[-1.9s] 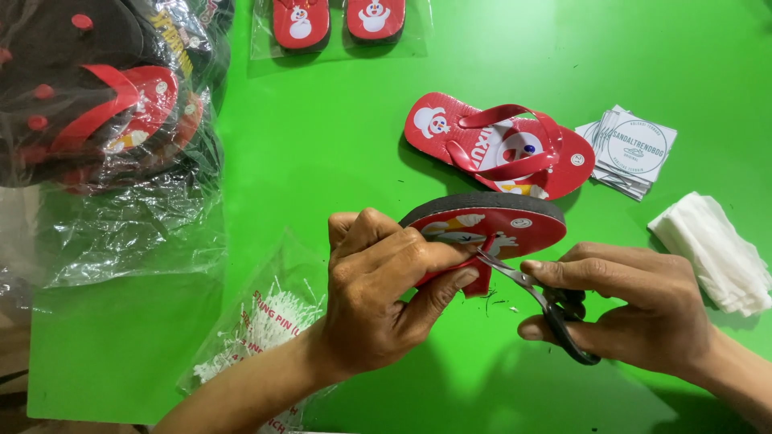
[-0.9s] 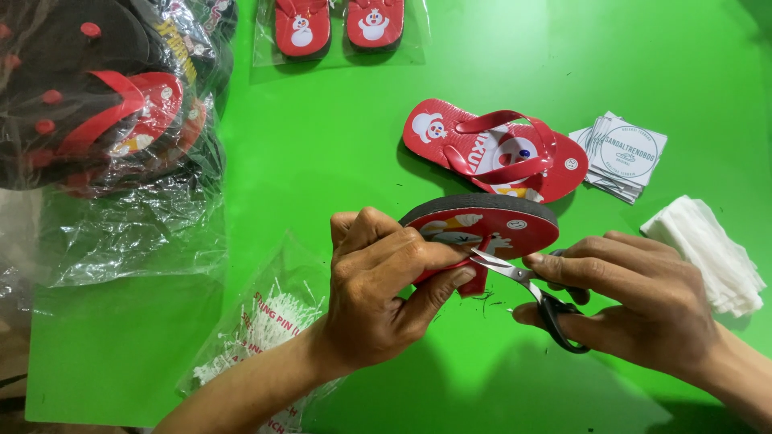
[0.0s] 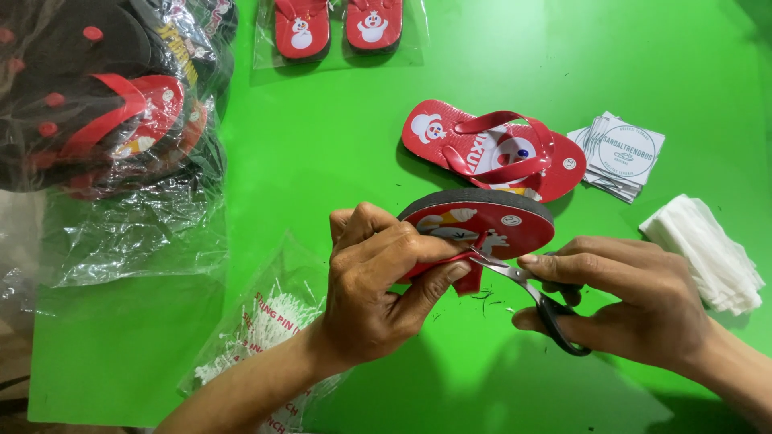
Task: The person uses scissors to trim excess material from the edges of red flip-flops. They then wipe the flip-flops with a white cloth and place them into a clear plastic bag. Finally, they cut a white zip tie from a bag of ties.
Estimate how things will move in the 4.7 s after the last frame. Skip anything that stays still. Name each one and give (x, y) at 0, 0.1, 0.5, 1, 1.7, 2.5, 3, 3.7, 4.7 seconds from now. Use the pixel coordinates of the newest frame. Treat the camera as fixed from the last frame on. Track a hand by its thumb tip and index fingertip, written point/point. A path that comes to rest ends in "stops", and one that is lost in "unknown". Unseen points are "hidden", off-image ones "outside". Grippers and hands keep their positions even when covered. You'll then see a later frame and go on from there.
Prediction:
left hand: (463, 263)/(456, 264) (461, 263)/(457, 260) (464, 262)/(457, 262) (463, 260)/(459, 260) (466, 265)/(455, 259) (470, 268)/(460, 263) (473, 267)/(464, 265) (471, 267)/(465, 264) (461, 257)/(447, 250)
right hand: (522, 326)/(526, 260) (520, 321)/(526, 260) (522, 321)/(526, 264) (531, 336)/(527, 268) (547, 342)/(531, 279) (532, 323)/(546, 274) (537, 325)/(546, 274) (537, 334)/(546, 279) (517, 325)/(524, 260)

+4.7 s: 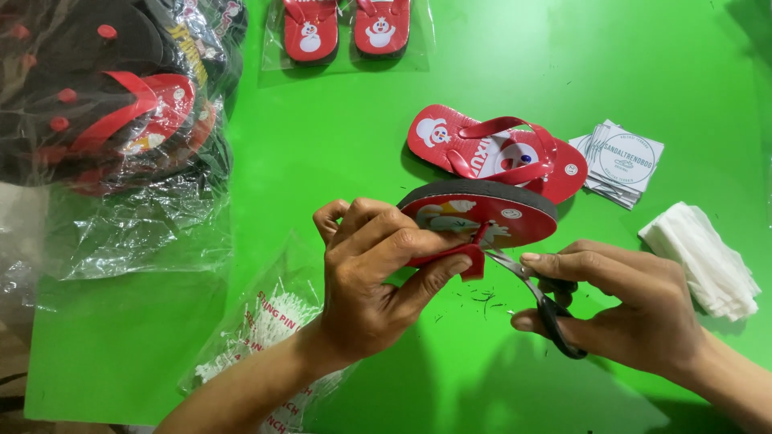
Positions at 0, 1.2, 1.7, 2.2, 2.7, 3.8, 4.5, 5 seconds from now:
red flip-flop with snowman print: (468, 225) (470, 225) (477, 260) (500, 270) (505, 280) (511, 291) (526, 301) (524, 210)
black-handled scissors: (537, 287) (541, 292) (567, 290) (591, 244) (592, 244) (592, 251) (582, 271) (672, 272)
left hand: (467, 257)/(454, 250) (473, 257)/(454, 255) (488, 279)/(445, 254) (505, 303)/(479, 216) (490, 290)/(479, 213) (493, 304)/(471, 247) (474, 314)/(491, 300) (464, 270)/(464, 251)
right hand: (519, 326)/(527, 262) (528, 338)/(532, 274) (527, 338)/(549, 253) (553, 282)/(558, 234) (556, 280)/(566, 239) (554, 286)/(565, 245) (561, 301)/(559, 245) (642, 312)/(669, 233)

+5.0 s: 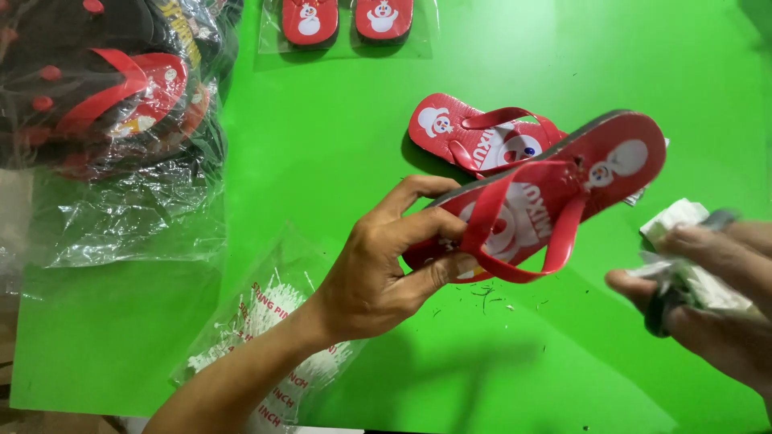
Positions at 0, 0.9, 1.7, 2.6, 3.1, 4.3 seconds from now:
red flip-flop with snowman print: (533, 203) (527, 202) (506, 177) (512, 173) (517, 184) (515, 192)
black-handled scissors: (678, 268) (560, 286) (557, 282) (549, 284) (551, 286) (547, 280)
left hand: (469, 263)/(470, 243) (473, 265)/(473, 241) (470, 246)/(456, 231) (472, 251)/(466, 238) (473, 255)/(469, 237) (476, 253)/(474, 234)
right hand: (645, 308)/(677, 228) (556, 314)/(548, 264) (554, 311)/(552, 259) (546, 310)/(546, 265) (557, 313)/(549, 268) (556, 316)/(545, 260)

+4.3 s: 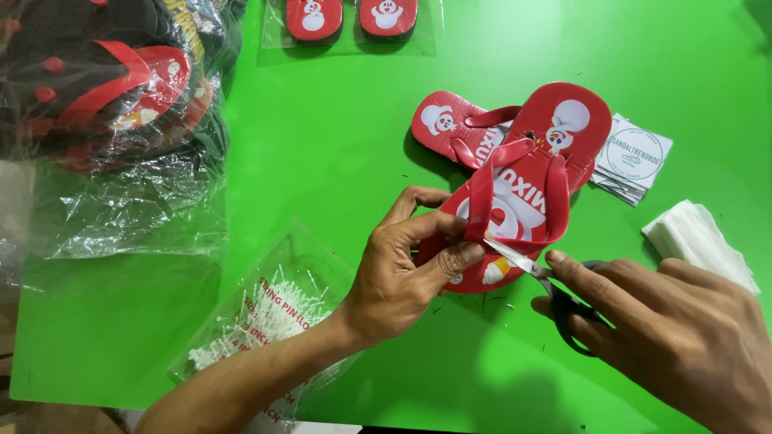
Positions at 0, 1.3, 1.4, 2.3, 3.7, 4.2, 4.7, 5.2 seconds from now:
right hand: (557, 315)/(547, 259) (548, 318)/(545, 264) (548, 318)/(545, 267) (564, 314)/(555, 262) (545, 312)/(547, 266) (545, 311)/(546, 269) (543, 317)/(549, 270) (537, 314)/(547, 268)

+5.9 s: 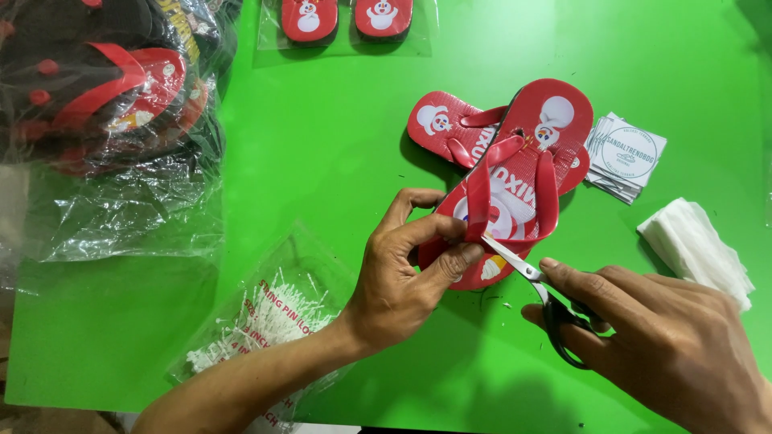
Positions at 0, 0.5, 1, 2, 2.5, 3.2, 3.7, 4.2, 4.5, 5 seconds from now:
red flip-flop with snowman print: (510, 187) (508, 187) (508, 187) (511, 185) (516, 182) (532, 215) (547, 220) (554, 221) (544, 204) (501, 215)
black-handled scissors: (543, 285) (543, 283) (544, 283) (544, 285) (598, 271) (574, 275) (573, 289) (594, 297) (724, 240) (672, 184)
left hand: (476, 250)/(473, 243) (475, 249)/(469, 244) (474, 247)/(472, 243) (474, 249)/(471, 244) (461, 240)/(467, 233) (498, 282)/(494, 258) (511, 293)/(509, 277) (511, 291)/(513, 279) (482, 269)/(483, 255) (428, 252)/(362, 125)
right hand: (538, 313)/(543, 271) (538, 318)/(542, 270) (538, 317)/(545, 272) (536, 317)/(542, 272) (555, 296)/(595, 241) (539, 308)/(574, 238) (527, 301)/(562, 251) (547, 297)/(587, 246) (650, 224)/(701, 179) (618, 232)/(621, 184)

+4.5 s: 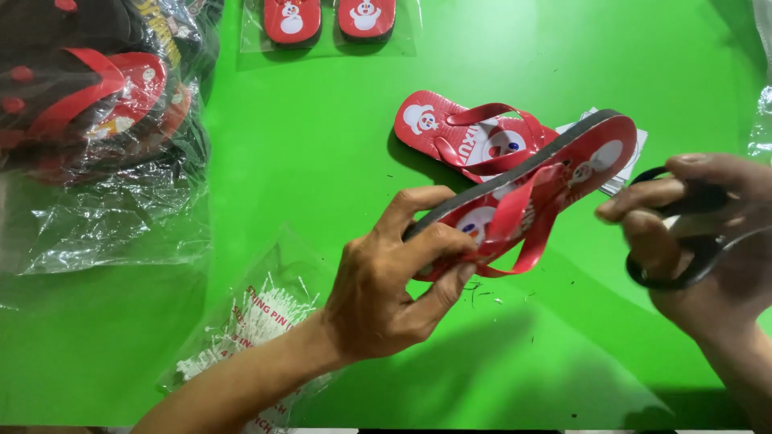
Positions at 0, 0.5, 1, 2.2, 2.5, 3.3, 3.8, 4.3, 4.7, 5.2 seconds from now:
red flip-flop with snowman print: (526, 199) (485, 211) (443, 183) (451, 186) (450, 189) (446, 196) (442, 201) (440, 203) (438, 204) (430, 193)
black-handled scissors: (700, 229) (650, 176) (584, 237) (543, 276) (547, 286) (550, 289) (550, 293) (550, 294) (550, 294) (556, 292)
left hand: (468, 265)/(468, 251) (413, 249)/(343, 124) (463, 247)/(467, 260) (466, 259)/(458, 263) (471, 267)/(473, 265) (476, 272)/(472, 260) (472, 278)/(467, 243) (470, 281)/(469, 254) (470, 280)/(463, 257) (466, 267)/(469, 251)
right hand: (630, 216)/(676, 170) (600, 225)/(602, 177) (540, 271)/(541, 223) (528, 288)/(538, 243) (527, 307)/(552, 264) (527, 315)/(549, 277) (528, 324)/(551, 283) (526, 326)/(548, 285) (527, 320)/(548, 281) (529, 335)/(545, 277)

